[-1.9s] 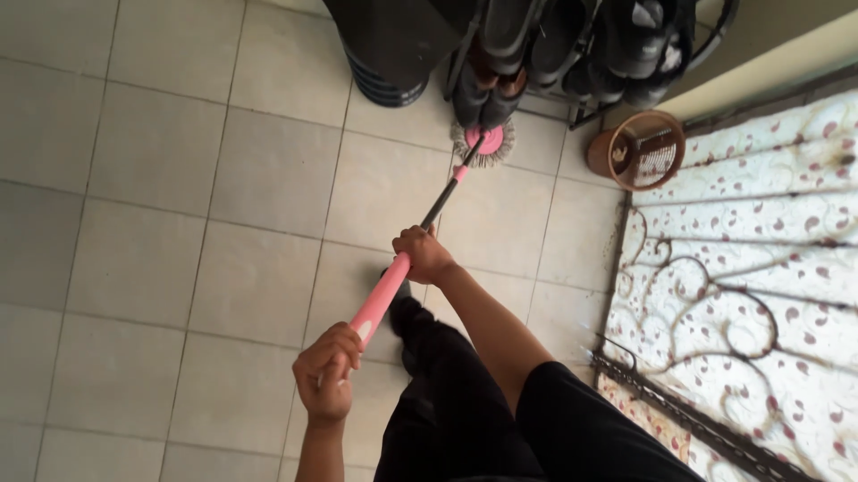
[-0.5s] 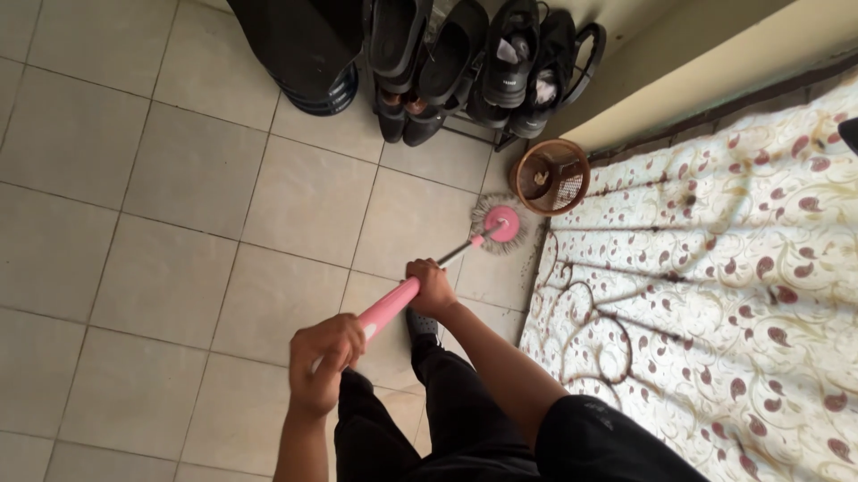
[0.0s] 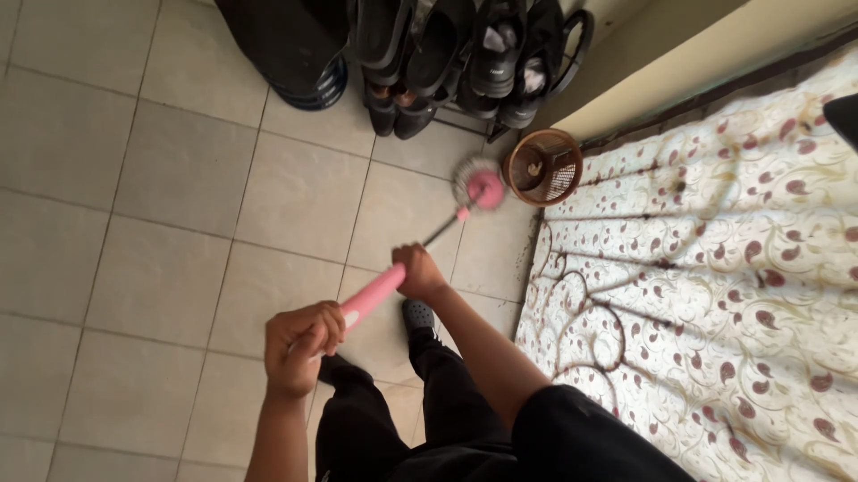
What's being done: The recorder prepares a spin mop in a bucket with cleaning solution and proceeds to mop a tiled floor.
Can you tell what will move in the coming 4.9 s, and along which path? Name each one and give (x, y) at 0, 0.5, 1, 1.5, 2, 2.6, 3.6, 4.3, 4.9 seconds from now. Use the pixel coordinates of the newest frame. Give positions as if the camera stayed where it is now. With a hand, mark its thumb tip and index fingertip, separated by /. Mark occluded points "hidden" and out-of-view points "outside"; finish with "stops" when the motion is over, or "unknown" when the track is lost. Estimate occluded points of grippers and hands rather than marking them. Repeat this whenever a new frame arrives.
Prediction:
pink spin mop: (434, 237) (416, 280) (184, 253) (365, 245) (200, 223) (418, 257) (341, 253) (425, 242) (46, 212)
left hand: (320, 329)/(321, 352) (301, 363)/(292, 379) outside (235, 316)/(241, 337) outside (281, 295)/(278, 318) (107, 283)/(148, 304) (292, 290)/(289, 312) outside
right hand: (389, 270)/(397, 266) (384, 307)/(394, 303) (164, 293)/(164, 282) (358, 274)/(365, 274) (148, 277)/(154, 263) (379, 285)/(388, 283) (302, 285)/(309, 274) (394, 280)/(400, 275) (4, 277)/(17, 265)

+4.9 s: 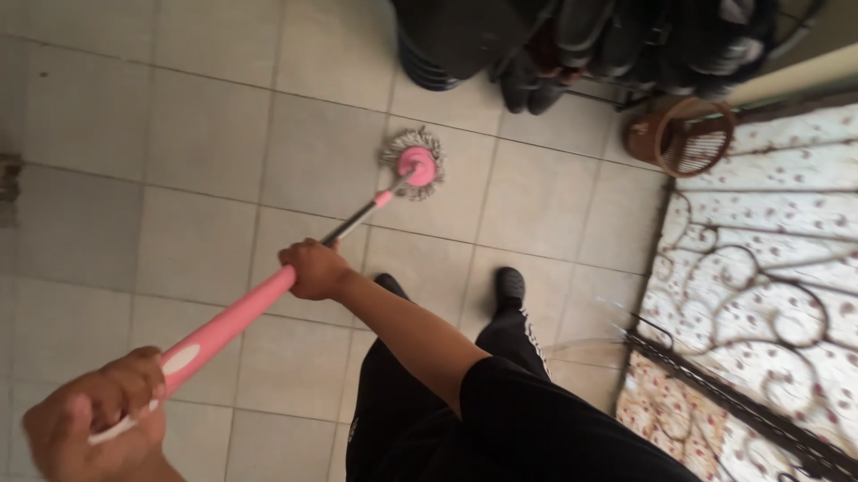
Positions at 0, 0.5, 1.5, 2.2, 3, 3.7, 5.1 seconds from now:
pink spin mop: (346, 226) (454, 232) (508, 277) (242, 257) (289, 203) (197, 107) (262, 287)
left hand: (78, 408)/(112, 433) (323, 311)/(326, 332) (392, 333)/(393, 353) outside (106, 291)/(133, 293) outside outside/(2, 394)
right hand: (292, 284)/(295, 272) (420, 274)/(427, 263) (468, 296)/(470, 288) (208, 302)/(232, 281) (283, 247)/(290, 238) (161, 181)/(167, 167) (210, 314)/(216, 304)

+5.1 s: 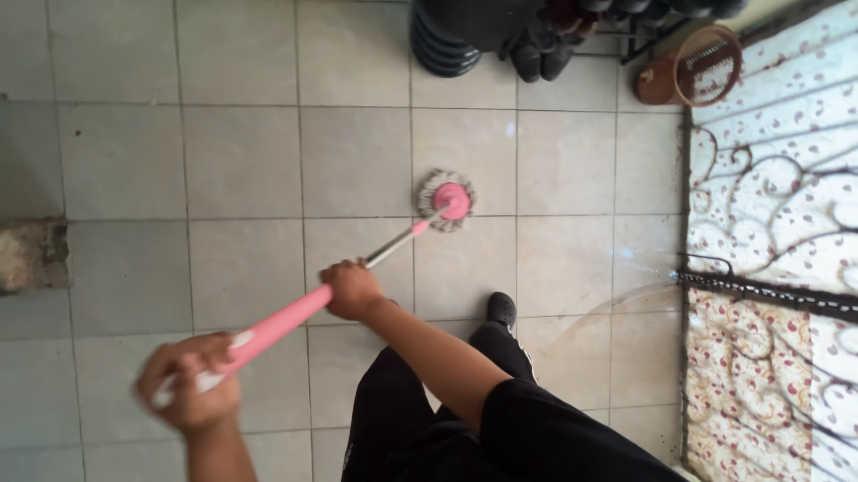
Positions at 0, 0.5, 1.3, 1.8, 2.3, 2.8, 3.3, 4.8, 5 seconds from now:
pink spin mop: (382, 252) (669, 248) (667, 264) (610, 319) (497, 372) (694, 366) (576, 377) (706, 390) (614, 398)
left hand: (185, 359)/(197, 367) (627, 282)/(617, 291) (635, 311)/(613, 327) (538, 389)/(531, 401) outside (651, 448)/(641, 459) outside (679, 465)/(656, 477) (535, 473)/outside
right hand: (325, 297)/(327, 288) (585, 267)/(595, 269) (575, 289)/(583, 287) (537, 332)/(541, 330) (432, 403)/(427, 392) (613, 375)/(620, 371) (520, 419)/(513, 408) (618, 390)/(624, 386) (538, 404)/(541, 398)

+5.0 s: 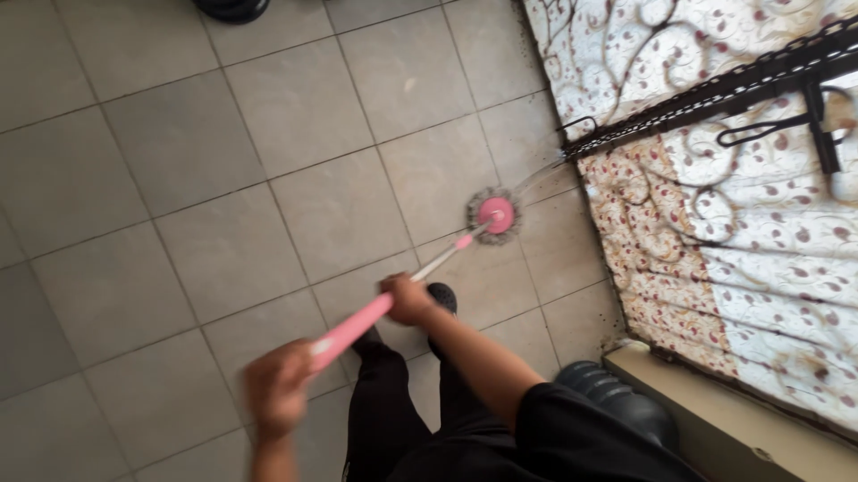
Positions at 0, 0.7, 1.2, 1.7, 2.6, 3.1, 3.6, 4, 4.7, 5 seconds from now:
pink spin mop: (429, 268) (419, 273) (258, 323) (430, 242) (407, 219) (291, 268) (115, 314) (229, 264) (150, 285) (252, 206)
left hand: (287, 357)/(301, 371) (310, 368)/(316, 385) outside (291, 327)/(304, 349) (242, 324)/(273, 332) (85, 399)/(110, 417) outside (24, 405)/(67, 421) outside (87, 324)/(114, 352)
right hand: (383, 306)/(386, 300) (395, 306)/(398, 299) (207, 385)/(207, 373) (392, 282)/(395, 275) (365, 269)/(369, 264) (269, 316)/(274, 305) (103, 378)/(102, 367) (251, 308)/(256, 300) (124, 340)/(132, 332) (273, 260)/(276, 255)

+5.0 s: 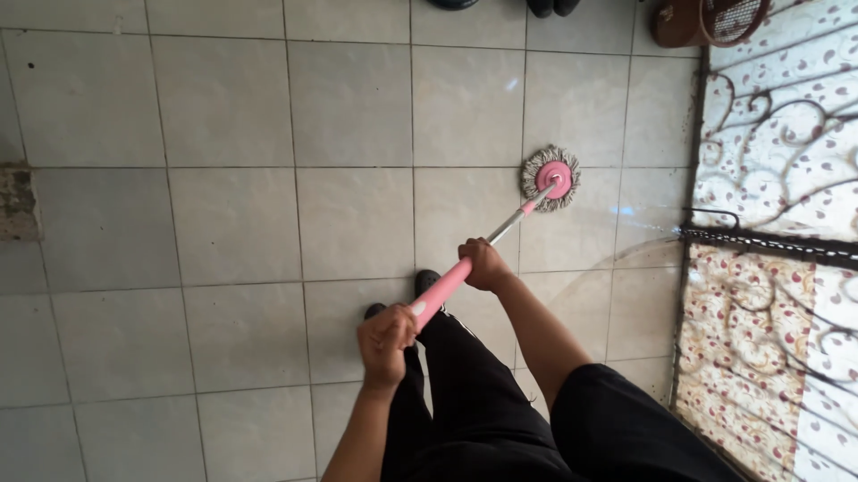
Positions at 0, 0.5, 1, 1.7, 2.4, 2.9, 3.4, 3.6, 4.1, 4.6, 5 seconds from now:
pink spin mop: (501, 230) (312, 265) (496, 246) (180, 349) (310, 331) (396, 326) (431, 338) (321, 346) (37, 381) (217, 327) outside
left hand: (399, 320)/(398, 346) outside (381, 325)/(389, 349) outside (85, 441)/(108, 435) (211, 405)/(219, 421) (299, 412)/(305, 425) (86, 442)/(99, 460) outside outside outside
right hand: (458, 268)/(461, 263) (260, 334)/(255, 322) (449, 277)/(455, 269) (129, 400)/(135, 379) (280, 352)/(291, 344) (353, 344)/(362, 332) (403, 340)/(414, 328) (296, 352)/(308, 342) outside (236, 340)/(244, 331) outside

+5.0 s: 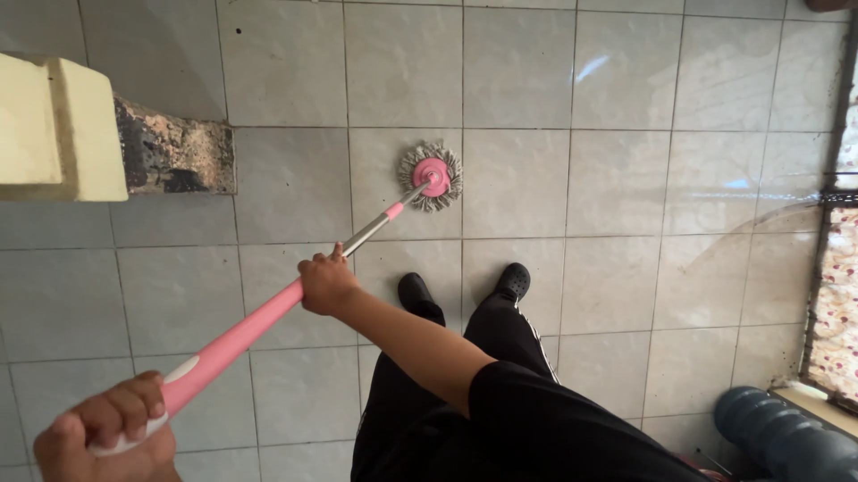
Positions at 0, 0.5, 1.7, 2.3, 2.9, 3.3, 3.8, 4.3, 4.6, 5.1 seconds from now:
pink spin mop: (358, 238) (542, 191) (568, 105) (451, 122) (379, 151) (185, 207) (353, 194) (220, 262) (415, 250) (291, 321)
left hand: (62, 419)/(105, 448) (432, 245)/(429, 274) (464, 146)/(469, 172) (254, 224)/(264, 266) (197, 264)/(231, 284) outside (202, 289)/(213, 318) outside (273, 341)/(288, 347) outside
right hand: (312, 293)/(315, 275) (491, 231)/(497, 224) (509, 169)/(515, 164) (402, 196)/(400, 182) (350, 214)/(353, 204) (193, 276)/(189, 267) (344, 238)/(353, 233) (192, 319)/(191, 304) (395, 278)/(401, 271) (263, 366)/(260, 358)

